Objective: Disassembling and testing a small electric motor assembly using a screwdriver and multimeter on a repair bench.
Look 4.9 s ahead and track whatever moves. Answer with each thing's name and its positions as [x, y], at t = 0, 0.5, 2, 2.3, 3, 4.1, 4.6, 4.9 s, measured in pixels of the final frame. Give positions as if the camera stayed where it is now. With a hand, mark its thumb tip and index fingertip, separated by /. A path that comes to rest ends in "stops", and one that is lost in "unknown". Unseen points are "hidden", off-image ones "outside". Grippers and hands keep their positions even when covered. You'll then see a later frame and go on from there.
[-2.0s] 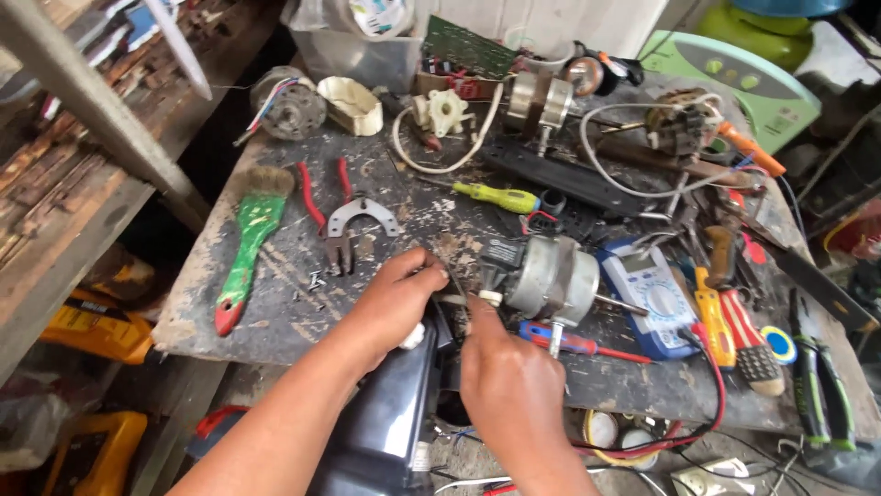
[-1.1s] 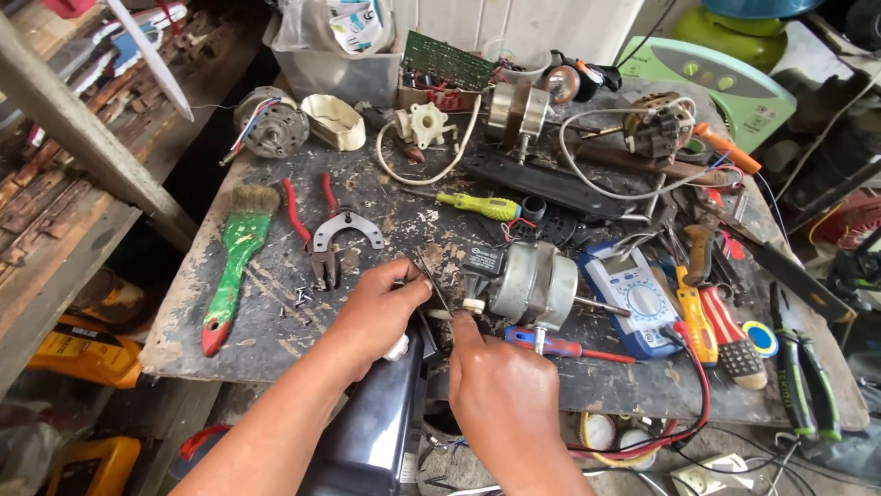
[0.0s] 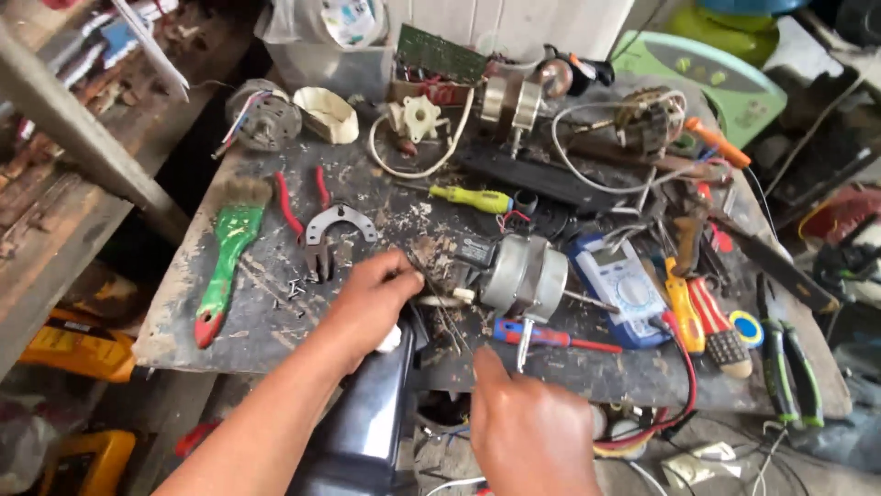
thin green hacksaw blade: [440, 306] [438, 315] [425, 287] [423, 283] [436, 303] [427, 302] [435, 310] [410, 266]
right hand: [488, 386]/[487, 376] [472, 370]/[472, 357] [451, 336]/[453, 329] [444, 333]/[449, 329] [481, 380]/[465, 324] [472, 396]/[446, 319] [484, 411]/[454, 327] [470, 379]/[437, 298]

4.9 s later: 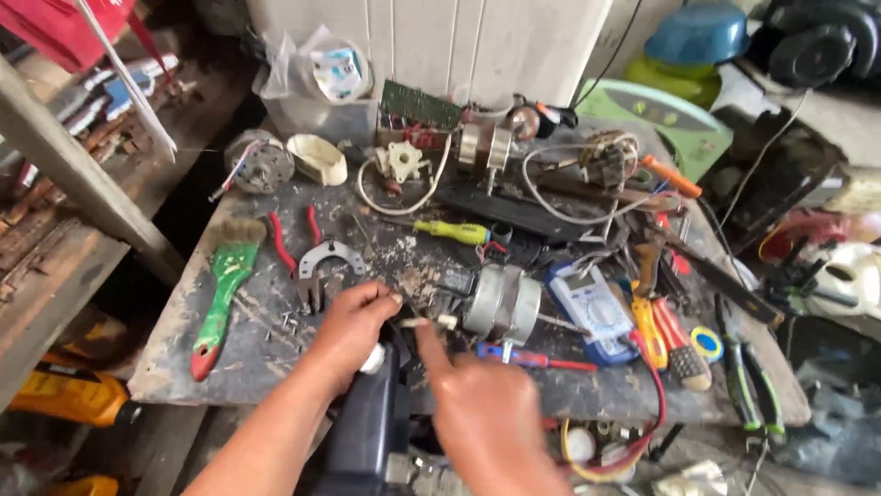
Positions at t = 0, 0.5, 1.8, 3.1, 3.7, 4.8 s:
black plastic fan stand housing: [366, 427] [373, 425] [372, 427] [370, 432] [373, 444] [379, 440]
thin green hacksaw blade: [403, 292] [414, 301] [415, 308] hidden [401, 292] [416, 309]
right hand: [461, 397]/[429, 321] [470, 404]/[436, 330] [473, 402]/[441, 332] [462, 382]/[430, 321] [447, 364]/[423, 305] [485, 392]/[443, 328]

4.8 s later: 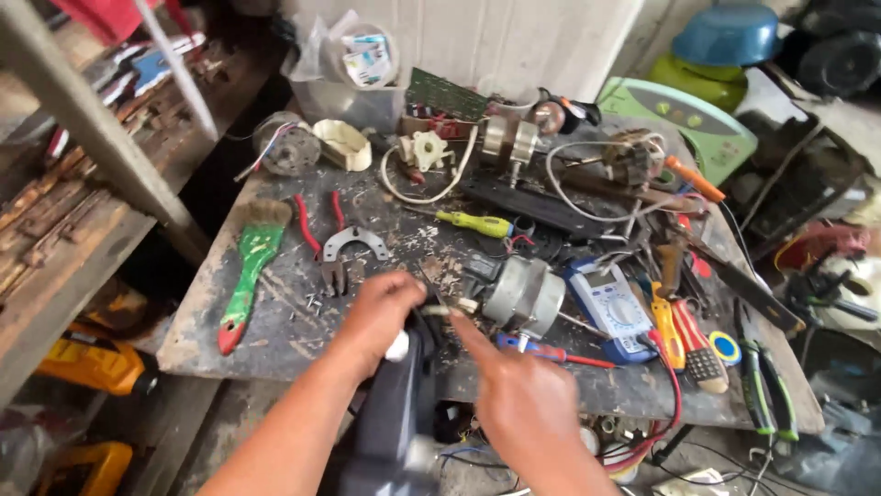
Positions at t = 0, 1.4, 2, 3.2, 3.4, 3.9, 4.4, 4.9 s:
thin green hacksaw blade: [434, 289] [437, 296] [422, 272] [421, 278] [420, 276] [419, 272] [417, 268] [423, 283]
right hand: [499, 373]/[460, 309] [498, 384]/[462, 321] [467, 345]/[441, 290] [482, 359]/[449, 298] [496, 387]/[465, 321] [485, 359]/[455, 304] [460, 337]/[438, 286] [483, 353]/[450, 300]

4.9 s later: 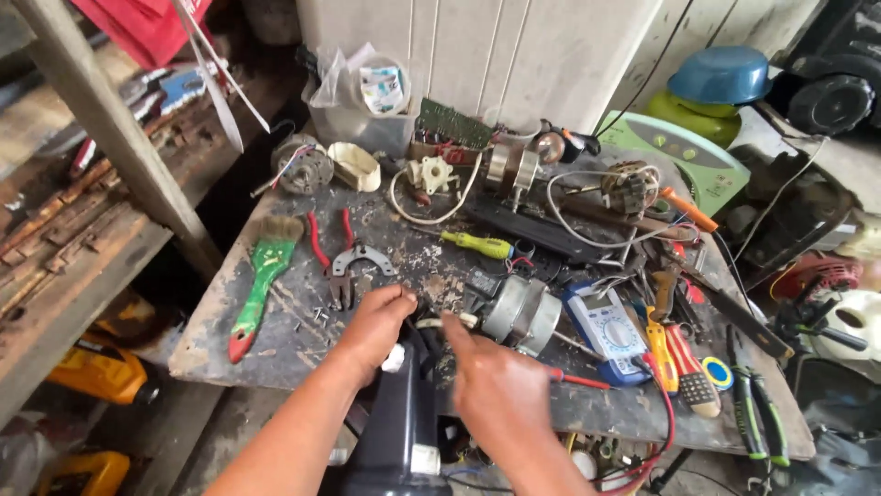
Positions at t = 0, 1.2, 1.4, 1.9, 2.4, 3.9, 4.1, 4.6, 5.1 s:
black plastic fan stand housing: [394, 424] [389, 429] [393, 423] [390, 426] [394, 433] [398, 403] [395, 402] [398, 401] [407, 400]
thin green hacksaw blade: [428, 299] [435, 303] [432, 303] [437, 309] hidden [424, 242] [406, 241] stops
left hand: [416, 298]/[413, 313] [418, 302]/[430, 300] [415, 300]/[424, 302] [418, 300]/[426, 308] [420, 302]/[411, 317] [424, 309]/[428, 312] stops
right hand: [484, 369]/[454, 316] [490, 369]/[456, 320] [499, 377]/[460, 327] [494, 376]/[463, 331] [486, 390]/[463, 334] [471, 295]/[452, 272] [455, 294]/[445, 282] [434, 301]/[435, 304] [435, 294]/[444, 303]

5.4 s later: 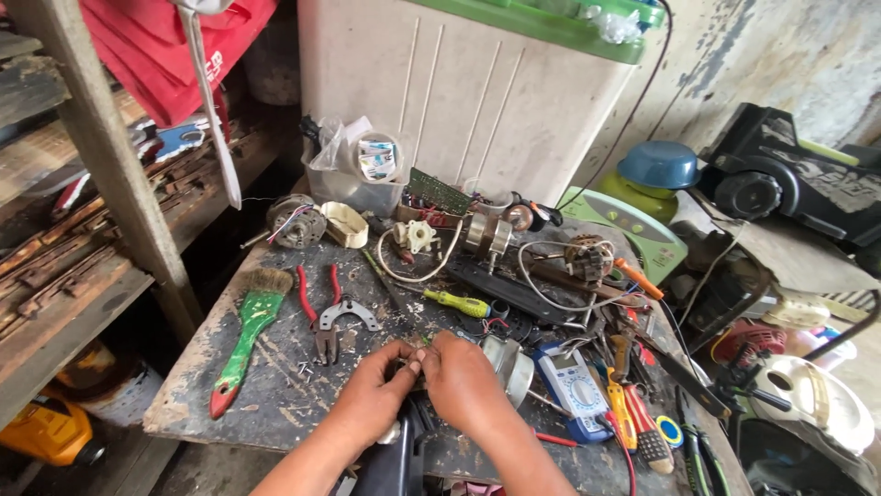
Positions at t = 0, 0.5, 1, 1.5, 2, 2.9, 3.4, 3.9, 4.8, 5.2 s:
silver electric fan motor: [508, 369] [508, 369] [508, 369] [508, 369] [508, 369] [508, 369] [508, 369] [508, 369] [486, 360] [484, 373]
black plastic fan stand housing: [394, 457] [399, 463] [409, 472] [411, 469] [414, 456] hidden hidden hidden [416, 409] [407, 428]
left hand: [419, 362]/[422, 368] [422, 371]/[419, 374] [422, 369]/[421, 372] [429, 375]/[425, 377] [424, 382]/[420, 372] unknown
right hand: [427, 353]/[435, 368] [426, 357]/[428, 373] [431, 359]/[436, 368] [432, 366]/[425, 371] [434, 373]/[446, 375] [454, 216]/[447, 216] [421, 197]/[417, 195] [471, 233]/[466, 220] [487, 364]/[473, 323] [474, 361]/[467, 329]

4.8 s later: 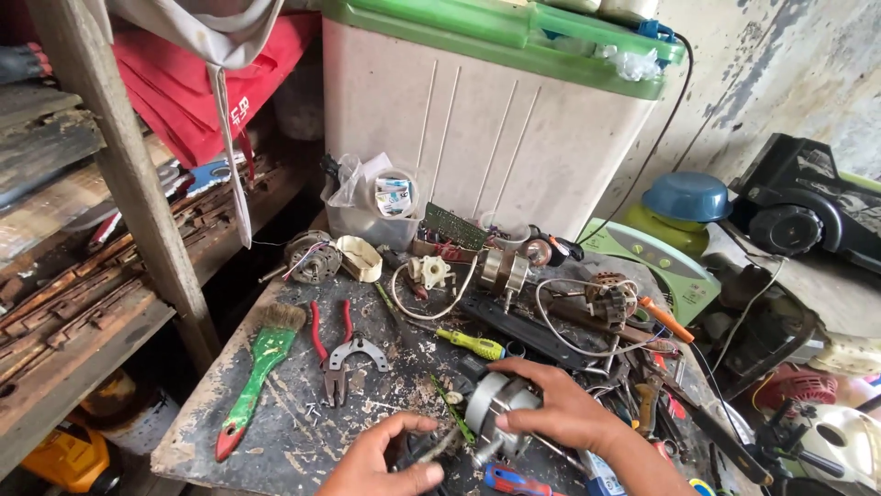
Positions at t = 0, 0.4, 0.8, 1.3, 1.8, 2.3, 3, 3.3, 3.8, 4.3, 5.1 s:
silver electric fan motor: [501, 411] [497, 426] [511, 432] [501, 413] [487, 416] [446, 449] [454, 414] [446, 419] [448, 400] [467, 397] [477, 384]
black plastic fan stand housing: [424, 466] [415, 486] outside outside outside outside outside outside outside outside outside
left hand: [442, 468]/[440, 429] outside/[440, 442] outside/[438, 440] outside/[425, 431] outside/[410, 434] outside/[410, 445] outside/[405, 431] [405, 493]/[407, 431] [407, 482]/[398, 424] [419, 469]/[410, 422] [418, 485]/[416, 402]
right hand: [500, 419]/[487, 372] [486, 418]/[480, 379] [479, 427]/[486, 386] [449, 413]/[489, 399] [422, 413]/[456, 367] [402, 434]/[447, 422] [454, 386]/[435, 368] [436, 376]/[436, 372] [419, 345]/[439, 336] [457, 479]/[449, 357] [463, 442]/[462, 351]

